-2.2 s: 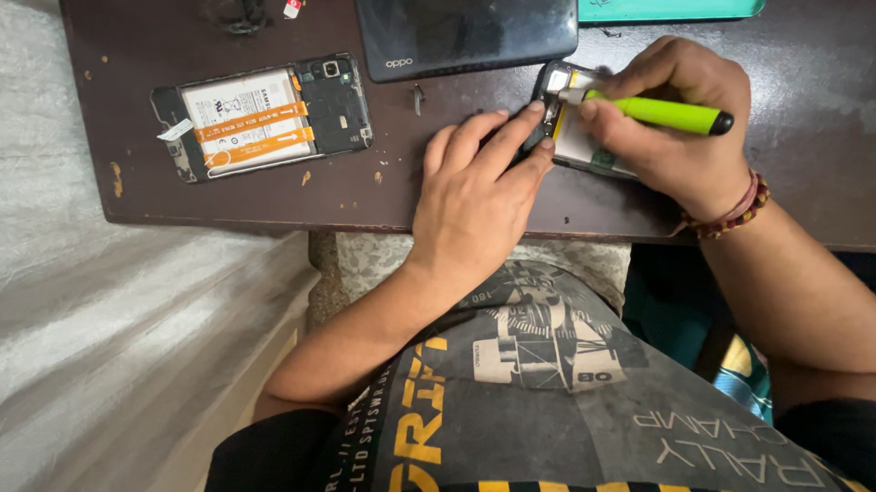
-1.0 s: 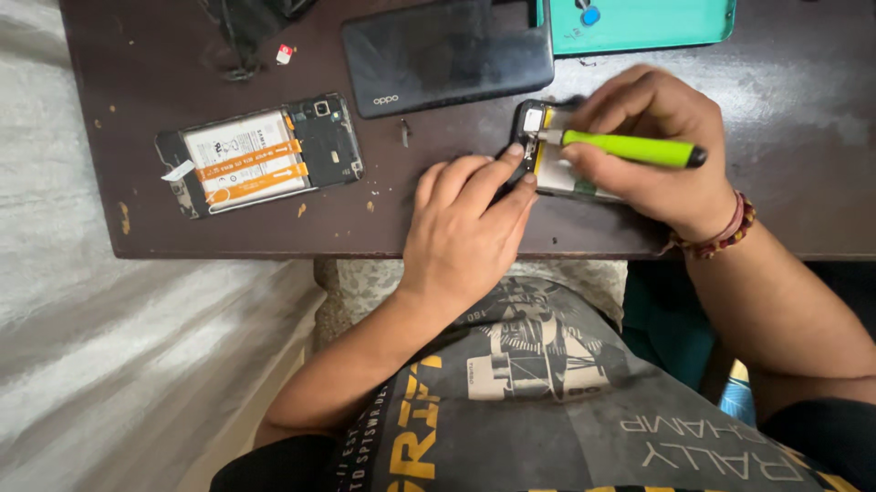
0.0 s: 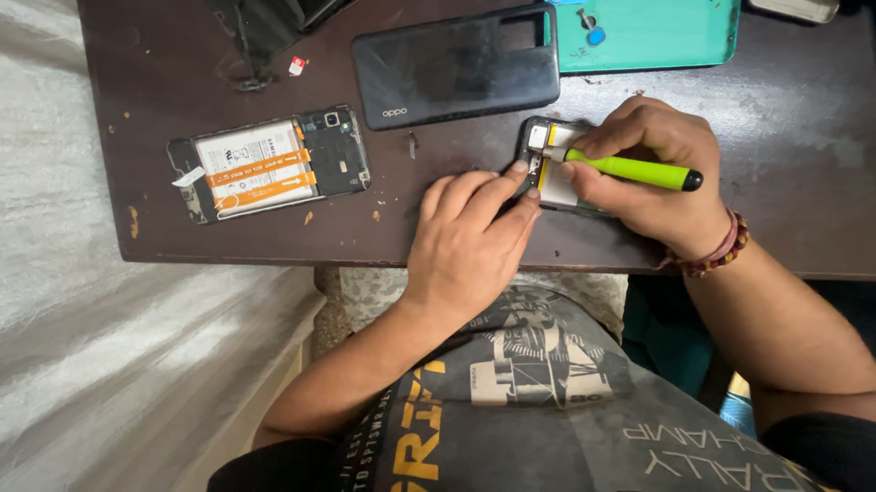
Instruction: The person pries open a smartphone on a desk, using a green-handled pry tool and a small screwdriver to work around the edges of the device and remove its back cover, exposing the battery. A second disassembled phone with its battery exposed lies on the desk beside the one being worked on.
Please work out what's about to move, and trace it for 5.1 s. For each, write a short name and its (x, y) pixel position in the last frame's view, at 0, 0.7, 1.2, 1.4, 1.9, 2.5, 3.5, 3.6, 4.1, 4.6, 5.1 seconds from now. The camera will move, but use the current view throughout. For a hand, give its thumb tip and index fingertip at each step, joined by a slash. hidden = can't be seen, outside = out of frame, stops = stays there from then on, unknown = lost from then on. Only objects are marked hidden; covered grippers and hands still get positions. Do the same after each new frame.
green-handled pry tool: (619, 167) (617, 176) (615, 170) (608, 162) (609, 171) (605, 155) (598, 163) (601, 163) (598, 174) (594, 164) (596, 157)
opened smartphone with yellow-edged battery: (615, 172) (614, 176) (612, 174) (611, 174) (605, 172) (601, 171) (593, 168) stops
left hand: (533, 217)/(534, 195) (532, 223)/(534, 199) (534, 217)/(534, 197) (533, 215)/(532, 197) (528, 213)/(530, 196) (527, 211)/(525, 196) (518, 213)/(520, 192) (519, 212)/(519, 195) stops
right hand: (572, 171)/(594, 158) (572, 180)/(592, 165) (570, 173)/(593, 163) (565, 161)/(594, 156) (569, 179)/(586, 167) (562, 160)/(585, 153) (555, 167)/(575, 159) (558, 166)/(580, 158) (561, 189)/(578, 175) (551, 169)/(571, 157) (556, 165)/(573, 151)

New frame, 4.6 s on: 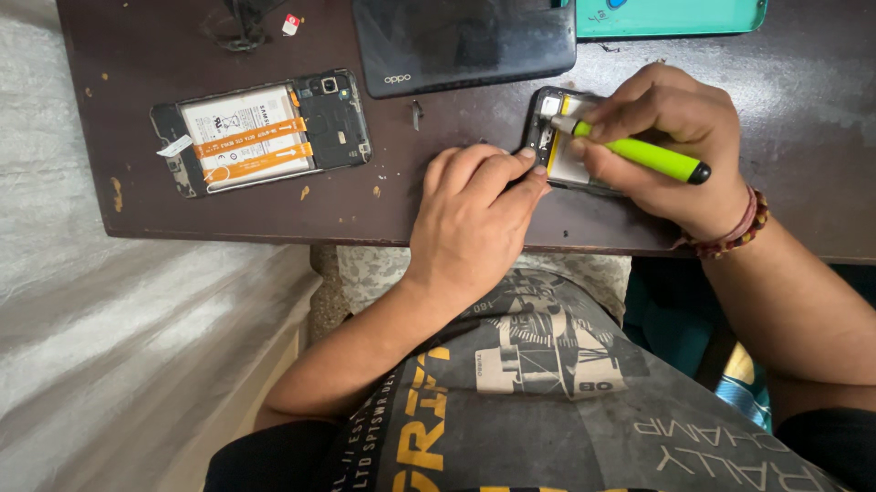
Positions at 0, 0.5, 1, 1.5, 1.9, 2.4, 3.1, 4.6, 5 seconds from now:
green-handled pry tool: (627, 146) (629, 138) (619, 157) (618, 154) (622, 133) (623, 145) (617, 121) (625, 106) (626, 101)
left hand: (543, 190)/(541, 177) (541, 190)/(539, 177) (536, 188)/(539, 173) (532, 190)/(535, 173) (534, 189)/(534, 174) (534, 188)/(534, 172) (535, 189)/(534, 171) (525, 187)/(528, 169) (526, 186)/(528, 168)
right hand: (579, 151)/(601, 138) (584, 146)/(604, 132) (576, 166)/(597, 154) (580, 171)/(597, 159) (582, 139)/(601, 128) (577, 158)/(603, 148) (567, 117)/(598, 116) (568, 112)/(602, 98) (570, 104)/(604, 93)

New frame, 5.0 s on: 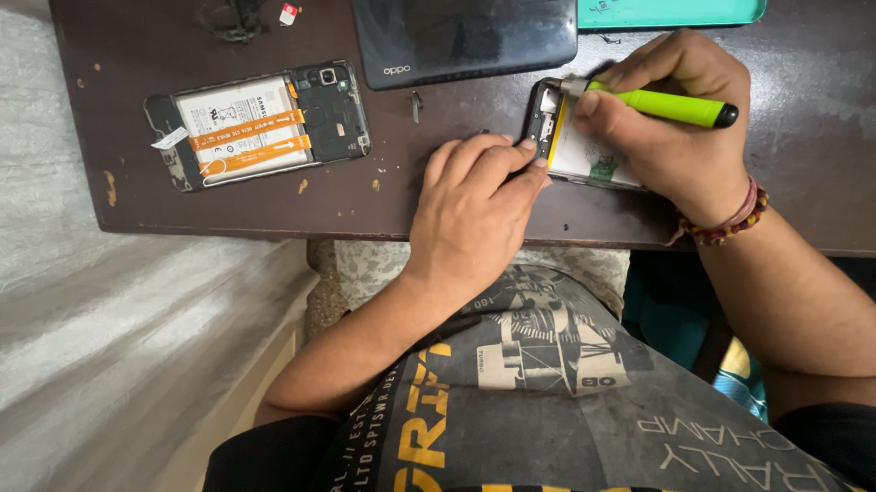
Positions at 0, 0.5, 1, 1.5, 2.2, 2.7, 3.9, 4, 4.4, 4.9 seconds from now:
green-handled pry tool: (645, 100) (647, 102) (648, 106) (614, 130) (627, 109) (625, 106) (607, 131) (608, 129) (605, 145) (611, 130)
opened smartphone with yellow-edged battery: (624, 141) (624, 141) (622, 141) (615, 138) (614, 136) (610, 136) (603, 137) stops
left hand: (540, 186)/(542, 168) (540, 186)/(544, 165) (541, 186)/(542, 165) (535, 183)/(537, 164) (532, 182)/(535, 162) (531, 178)/(531, 160) (525, 184)/(529, 164) (526, 184)/(526, 164) (521, 183)/(520, 164) (525, 184)/(518, 168)
right hand: (587, 103)/(622, 92) (594, 93)/(628, 90) (594, 97)/(629, 95) (565, 113)/(600, 112) (575, 109)/(608, 99) (574, 98)/(611, 92) (560, 127)/(586, 118) (560, 123)/(588, 117) (558, 151)/(584, 136) (559, 126)/(588, 125)

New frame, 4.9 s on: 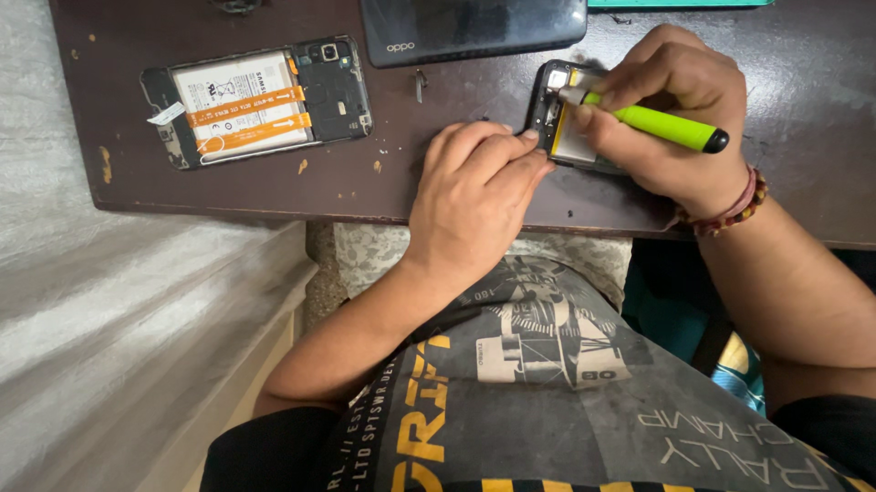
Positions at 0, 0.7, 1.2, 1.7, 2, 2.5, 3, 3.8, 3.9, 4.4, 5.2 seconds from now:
green-handled pry tool: (641, 118) (618, 111) (626, 110) (616, 152) (620, 132) (763, 152) (712, 237) (694, 241) (690, 243) (705, 225) (706, 242)
opened smartphone with yellow-edged battery: (628, 126) (632, 116) (634, 112) (634, 113) (633, 110) (631, 113) (624, 119) (612, 123) (611, 123) (594, 144) (561, 154)
left hand: (547, 173)/(541, 155) (551, 168)/(547, 148) (552, 164)/(544, 147) (552, 164)/(544, 147) (551, 161)/(547, 147) (550, 161)/(534, 123) (573, 180)/(567, 120) (564, 165)/(568, 118) (565, 159)/(566, 119) (567, 180)/(560, 144) (539, 278)/(619, 200)
right hand: (585, 113)/(616, 111) (589, 100)/(569, 78) (584, 107)/(554, 85) (587, 139)/(556, 116) (576, 124)/(548, 98) (690, 128)/(691, 111) (664, 219)/(696, 212) (648, 220)/(673, 214) (646, 221)/(671, 221) (668, 200)/(686, 202) (670, 219)/(696, 212)

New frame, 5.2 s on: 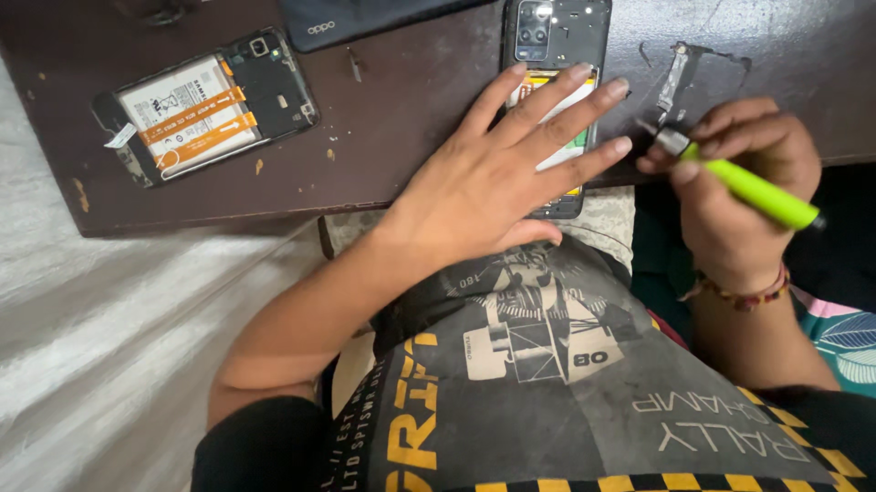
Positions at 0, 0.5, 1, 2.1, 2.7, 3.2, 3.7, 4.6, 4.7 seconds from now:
green-handled pry tool: (732, 176) (662, 251) (656, 252) (647, 239) (638, 227) (629, 212) (635, 188) (635, 192) (630, 173)
opened smartphone with yellow-edged battery: (553, 104) (532, 101) (531, 101) (533, 99) (534, 98) (536, 97) (538, 93) stops
left hand: (549, 244)/(623, 143) (554, 233)/(579, 146) (561, 226)/(580, 149) (561, 224)/(579, 141) (560, 227)/(580, 143) (560, 225)/(580, 143) (563, 220)/(583, 137) stops
right hand: (687, 157)/(716, 144) (622, 227)/(652, 225) (609, 221)/(641, 221) (610, 209)/(636, 217) (601, 190)/(637, 207) (594, 184)/(634, 186) (605, 166)/(639, 165) (604, 167)/(633, 162) (602, 157)/(633, 151)

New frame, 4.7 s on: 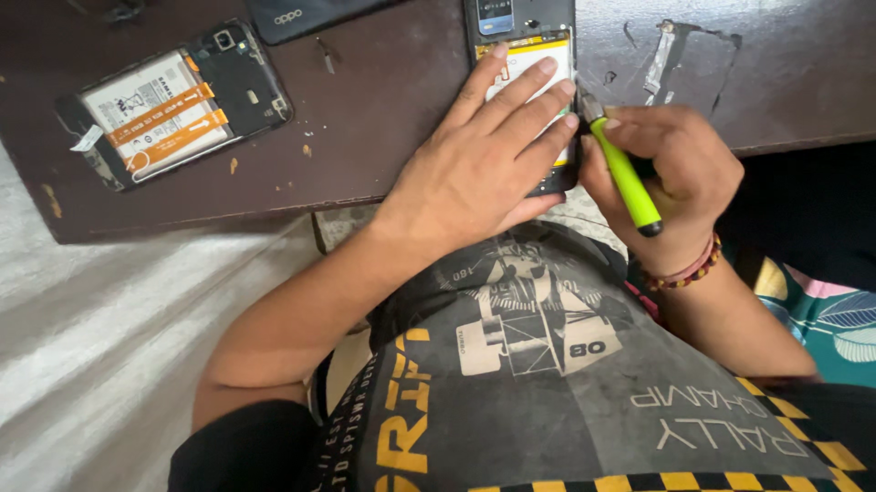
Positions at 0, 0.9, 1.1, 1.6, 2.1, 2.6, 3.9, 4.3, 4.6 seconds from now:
green-handled pry tool: (616, 161) (618, 180) (612, 158) (611, 140) (622, 86) (640, 127) (680, 116) (683, 105) (695, 97)
opened smartphone with yellow-edged battery: (521, 78) (523, 78) (522, 75) (521, 74) (528, 79) (535, 82) (539, 126) (529, 122) (526, 120)
left hand: (554, 208)/(568, 119) (555, 205)/(568, 122) (556, 202)/(570, 116) (553, 201)/(563, 119) (562, 204)/(574, 120) (568, 208)/(580, 121) (519, 251)/(550, 187) (537, 265)/(533, 191) (541, 232)/(530, 203)
right hand: (588, 146)/(618, 140) (593, 160)/(615, 153) (585, 138)/(610, 132) (589, 122)/(609, 118) (604, 78)/(618, 71) (613, 114)/(640, 112) (644, 107)/(664, 96) (643, 97)/(663, 88) (649, 89)/(667, 80)

